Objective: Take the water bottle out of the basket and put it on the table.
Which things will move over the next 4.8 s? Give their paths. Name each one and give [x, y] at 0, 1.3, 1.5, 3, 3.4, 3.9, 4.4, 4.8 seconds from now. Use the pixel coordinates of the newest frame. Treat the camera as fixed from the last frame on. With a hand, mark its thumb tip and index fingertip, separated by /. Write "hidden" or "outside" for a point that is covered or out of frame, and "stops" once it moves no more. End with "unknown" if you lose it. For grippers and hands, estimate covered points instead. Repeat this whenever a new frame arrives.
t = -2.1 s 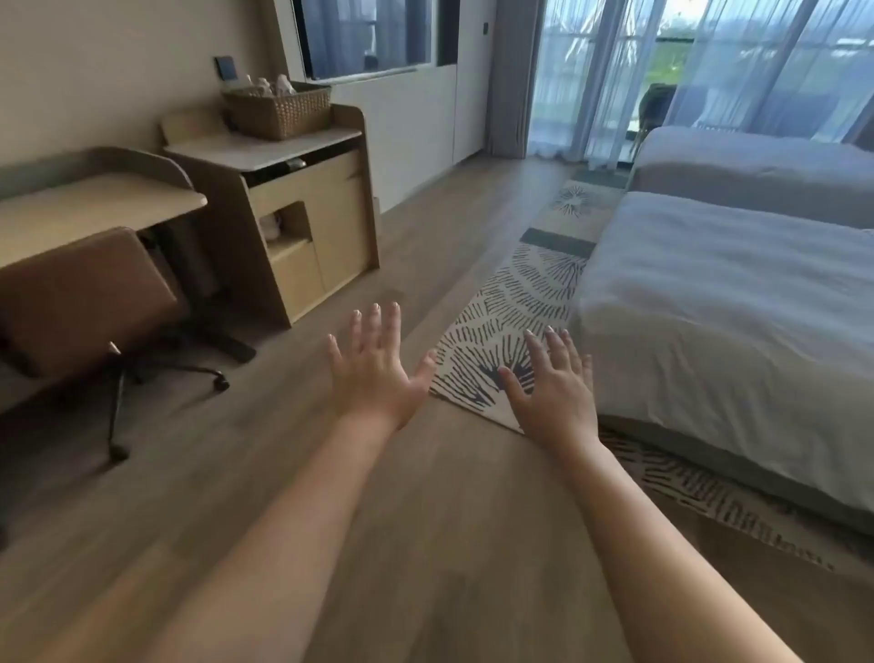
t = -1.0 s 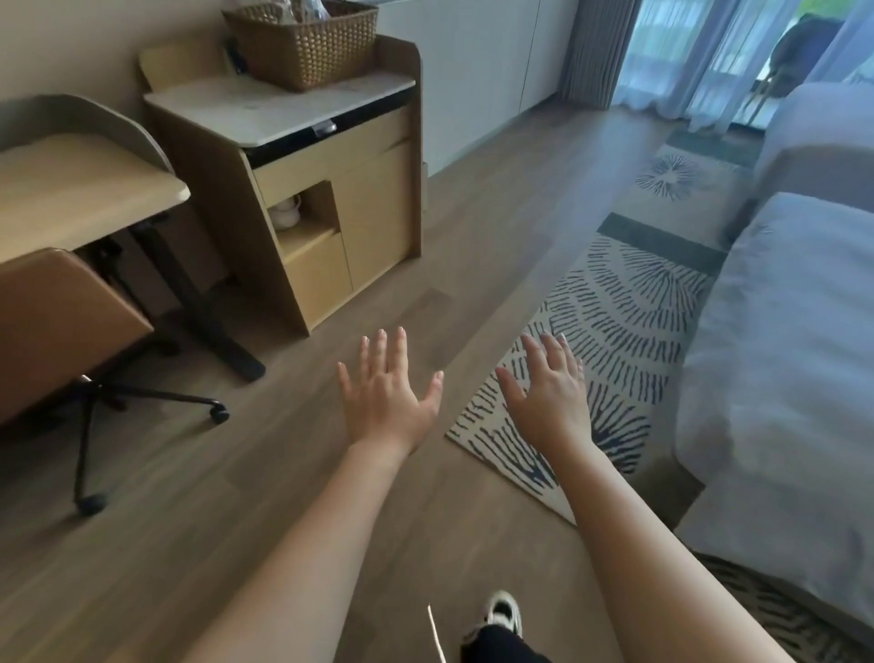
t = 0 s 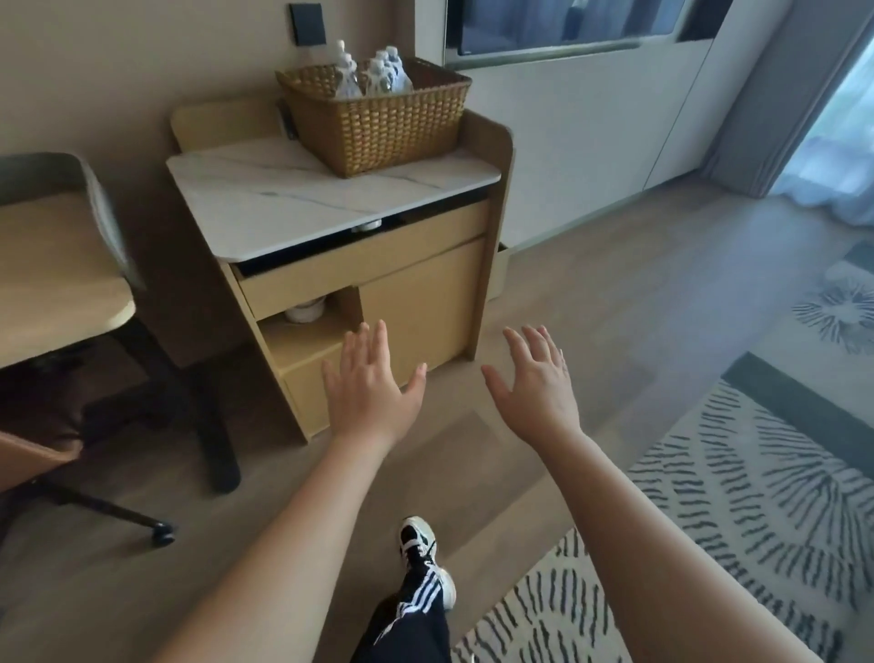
clear water bottle with blue label: [347, 82] [347, 82] [347, 82] outside [214, 82] [216, 157] [217, 154] [209, 154]
clear water bottle with blue label: [377, 82] [377, 82] [377, 82] [331, 7] [259, 65] [240, 139] stops
white paper neck tag with blue print: hidden [348, 89] [348, 89] outside [215, 83] [220, 159] [221, 155] [212, 158]
white paper neck tag with blue print: hidden [379, 91] [379, 91] [328, 2] [255, 61] [239, 137] [248, 140] [246, 140]
left hand: [419, 363]/[376, 318] [370, 61]/[337, 44] [363, 68]/[330, 53] outside [224, 47]/[189, 48] [225, 127]/[193, 130] [227, 122]/[167, 114] [253, 72]/[210, 41]
right hand: [487, 363]/[509, 323] [390, 62]/[394, 48] [373, 72]/[380, 66] outside [248, 50]/[240, 38] [228, 126]/[219, 112] [236, 122]/[219, 107] [265, 80]/[260, 63]

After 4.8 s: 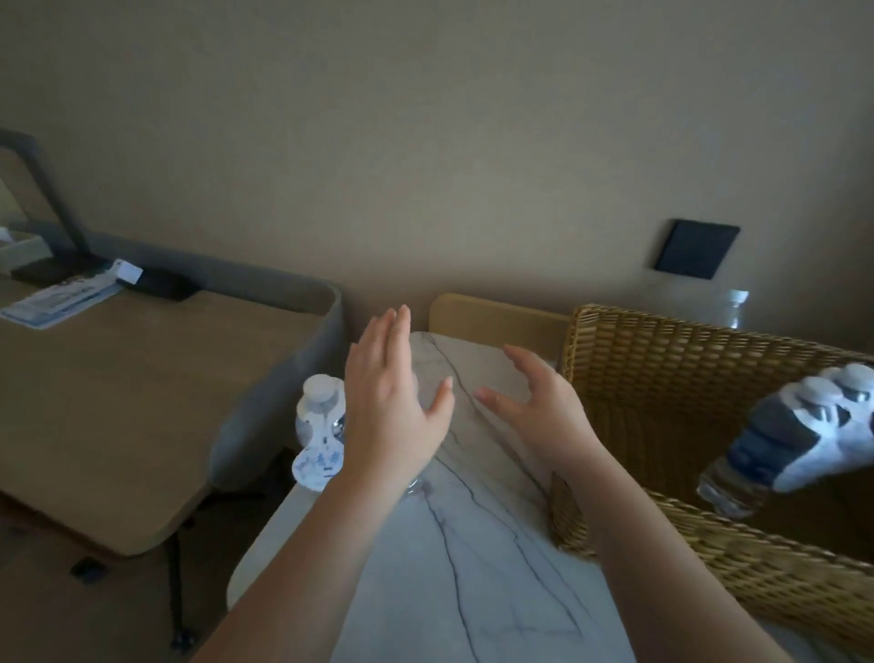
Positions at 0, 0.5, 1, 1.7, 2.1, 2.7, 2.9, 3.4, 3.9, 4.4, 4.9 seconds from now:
clear water bottle with blue label: [767, 448] [767, 448] [767, 448] [789, 451] [770, 414] [660, 357] [551, 400] [429, 529] [440, 543] stops
clear water bottle with blue label: [844, 410] [844, 410] [844, 410] [840, 433] [866, 420] [862, 362] [748, 404] [549, 565] [555, 569] [565, 582] [672, 632]
white paper neck tag with blue print: [811, 448] [811, 448] [811, 448] [832, 460] [821, 412] [740, 335] [626, 382] [463, 531] [477, 551] [463, 544] [463, 544]
white paper neck tag with blue print: [856, 431] [856, 431] [856, 431] [828, 424] [860, 430] [851, 375] [743, 418] [557, 571] [561, 578] [570, 586] [689, 645]
left hand: [447, 379]/[401, 315] [739, 414]/[695, 340] outside/[772, 362] [842, 458]/[790, 395] [831, 404]/[761, 350] [757, 315]/[648, 274] [648, 368]/[536, 319] [480, 521]/[418, 458] [487, 557]/[433, 501] [541, 583]/[535, 539] [678, 614]/[661, 557]
right hand: [473, 385]/[506, 338] [783, 442]/[804, 419] outside [819, 426]/[837, 383] [844, 404]/[873, 368] [858, 330]/outside [744, 373]/[766, 325] [528, 545]/[559, 503] [538, 564]/[563, 504] [550, 578]/[577, 527] [666, 632]/[677, 567]

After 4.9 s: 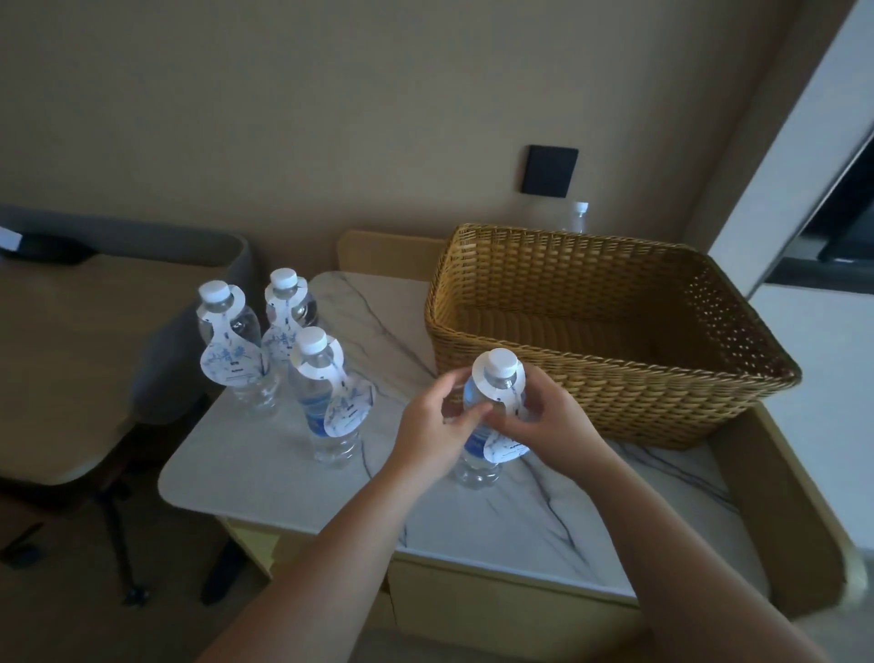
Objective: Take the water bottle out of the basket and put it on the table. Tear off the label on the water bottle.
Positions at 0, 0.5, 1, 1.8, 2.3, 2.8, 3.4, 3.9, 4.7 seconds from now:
clear water bottle with blue label: [490, 418] [504, 414] stops
white paper neck tag with blue print: [344, 399] [344, 399] [344, 399] [344, 399] [344, 399] [344, 399] [344, 399] [344, 399] [313, 381]
white paper neck tag with blue print: [504, 427] [527, 424] [564, 402] [617, 498] [696, 519] [712, 516] [704, 517] stops
left hand: [491, 403]/[480, 370] [507, 400]/[493, 370] [535, 406]/[512, 361] [534, 402]/[504, 360] [535, 402]/[503, 361] [536, 404]/[506, 361] [396, 421]/[387, 397] [316, 380]/[283, 347] [321, 388]/[306, 350]
right hand: [480, 412]/[492, 375] [548, 424]/[550, 426] [587, 408]/[589, 407] [599, 540]/[601, 517] [666, 550]/[682, 531] [676, 543]/[697, 513] [464, 474]/[459, 454] [334, 401]/[364, 358] [340, 378]/[338, 375]

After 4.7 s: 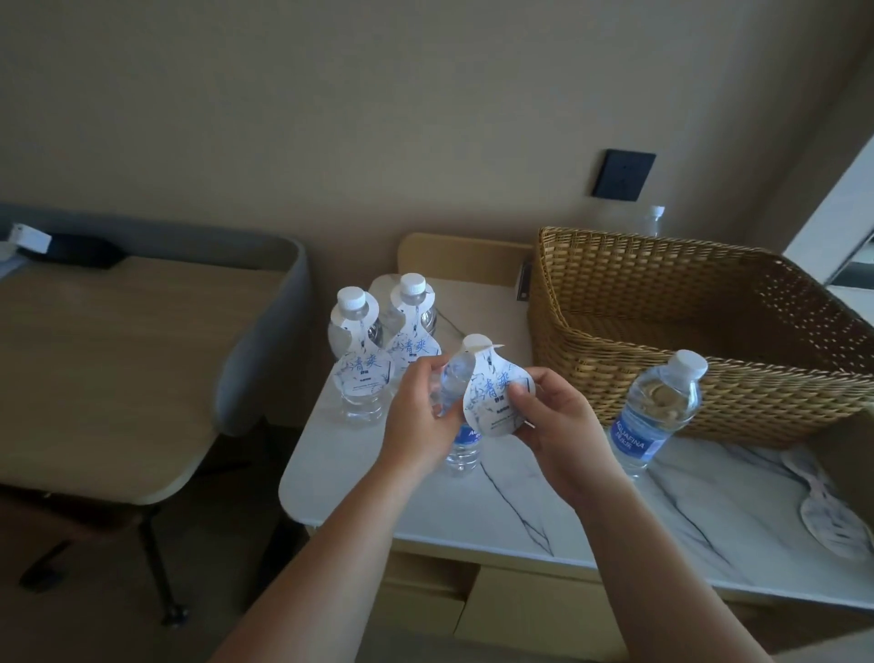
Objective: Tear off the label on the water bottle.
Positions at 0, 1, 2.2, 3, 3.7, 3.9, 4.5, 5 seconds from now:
white paper neck tag with blue print: [361, 361] [361, 361] [361, 361] [361, 361] [361, 361] [361, 361] [357, 364] [350, 328]
white paper neck tag with blue print: [494, 391] [776, 425] [813, 499] [834, 517] stops
left hand: [476, 397]/[451, 358] [694, 394]/[655, 338] [695, 389]/[653, 368] [649, 417]/[611, 381] [316, 367]/[298, 339] [318, 345]/[304, 315] [344, 332]/[343, 311] [346, 332]/[341, 308]
right hand: [509, 386]/[503, 383] [807, 436]/[801, 426] [817, 529]/[815, 507] [705, 497]/[697, 461] [377, 405]/[385, 368] [359, 378]/[385, 341] [377, 364]/[376, 369] [381, 317]/[375, 315]

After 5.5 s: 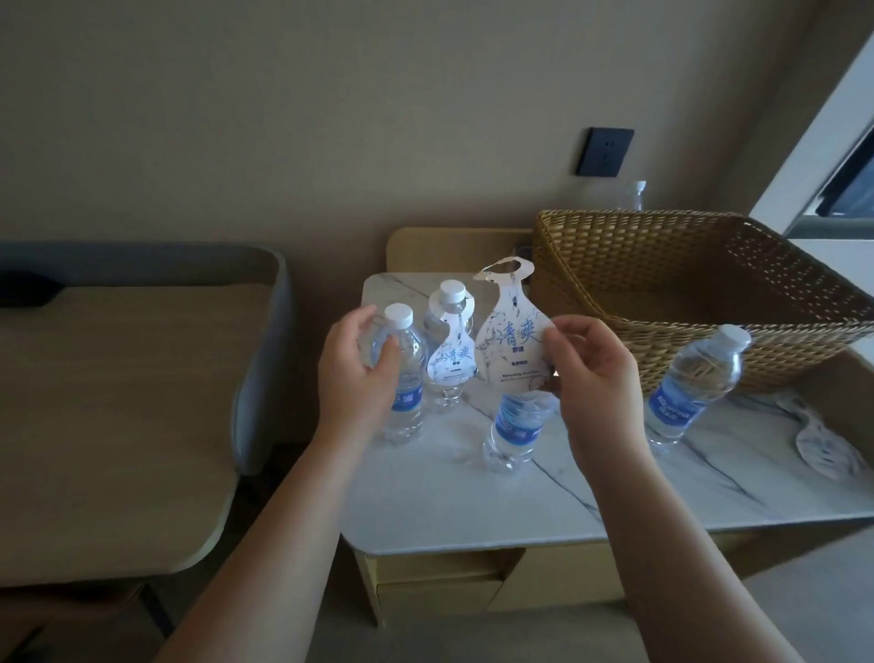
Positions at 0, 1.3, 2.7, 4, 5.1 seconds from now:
clear water bottle with blue label: [399, 376] [725, 384] [725, 384] [396, 370] [397, 370]
white paper neck tag with blue print: [513, 336] [824, 431] [815, 438] stops
white paper neck tag with blue print: [452, 350] [452, 350] [452, 350] [452, 350] [436, 339]
left hand: [393, 335]/[374, 306] [741, 373]/[697, 340] [748, 382]/[681, 333] [419, 353]/[387, 322] [414, 356]/[389, 329]
right hand: [548, 331]/[544, 327] [869, 432]/[870, 433] [797, 457]/[791, 431] [436, 358]/[481, 323] [433, 367]/[425, 362]

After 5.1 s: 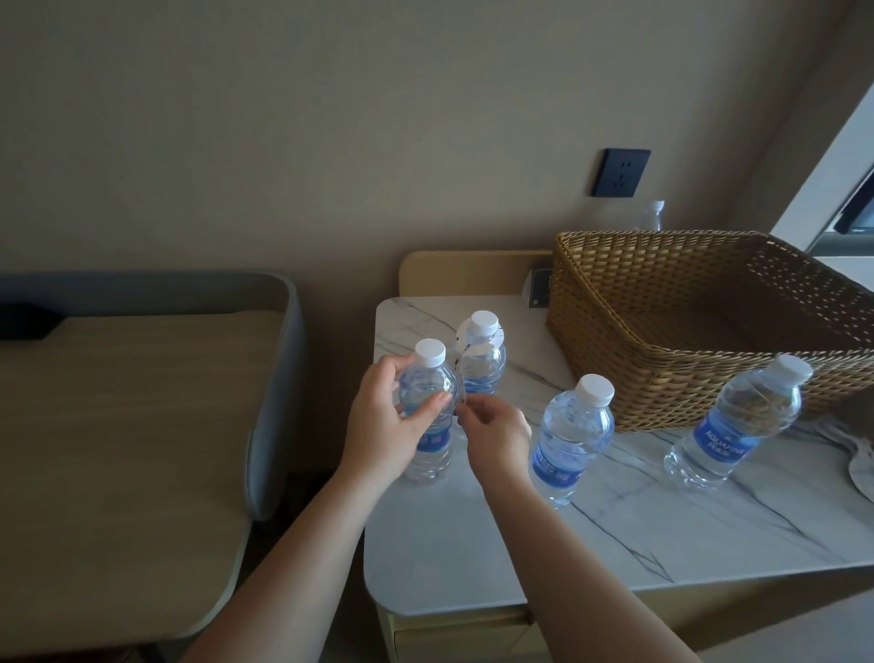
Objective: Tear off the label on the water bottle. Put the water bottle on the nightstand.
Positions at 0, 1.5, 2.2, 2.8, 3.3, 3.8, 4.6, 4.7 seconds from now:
clear water bottle with blue label: [571, 440] [571, 440] [571, 440] [571, 440] [571, 440] [571, 440] [595, 451] [618, 454]
clear water bottle with blue label: [736, 424] [736, 424] [753, 422] [770, 420] [798, 422] [786, 425] [763, 470] [783, 484]
white paper neck tag with blue print: [463, 372] [787, 390] outside [840, 470] [854, 469] stops
left hand: [445, 394]/[417, 365] [697, 383]/[687, 324] [797, 401]/[750, 371] [789, 402]/[749, 370] [792, 412]/[732, 363] [659, 423]/[607, 388] [628, 458]/[584, 428] [652, 465]/[607, 429]
right hand: [462, 403]/[454, 399] [853, 414]/[832, 411] outside outside [873, 448]/[869, 425] [743, 412]/[757, 362] [715, 453]/[754, 420] [736, 465]/[775, 434]

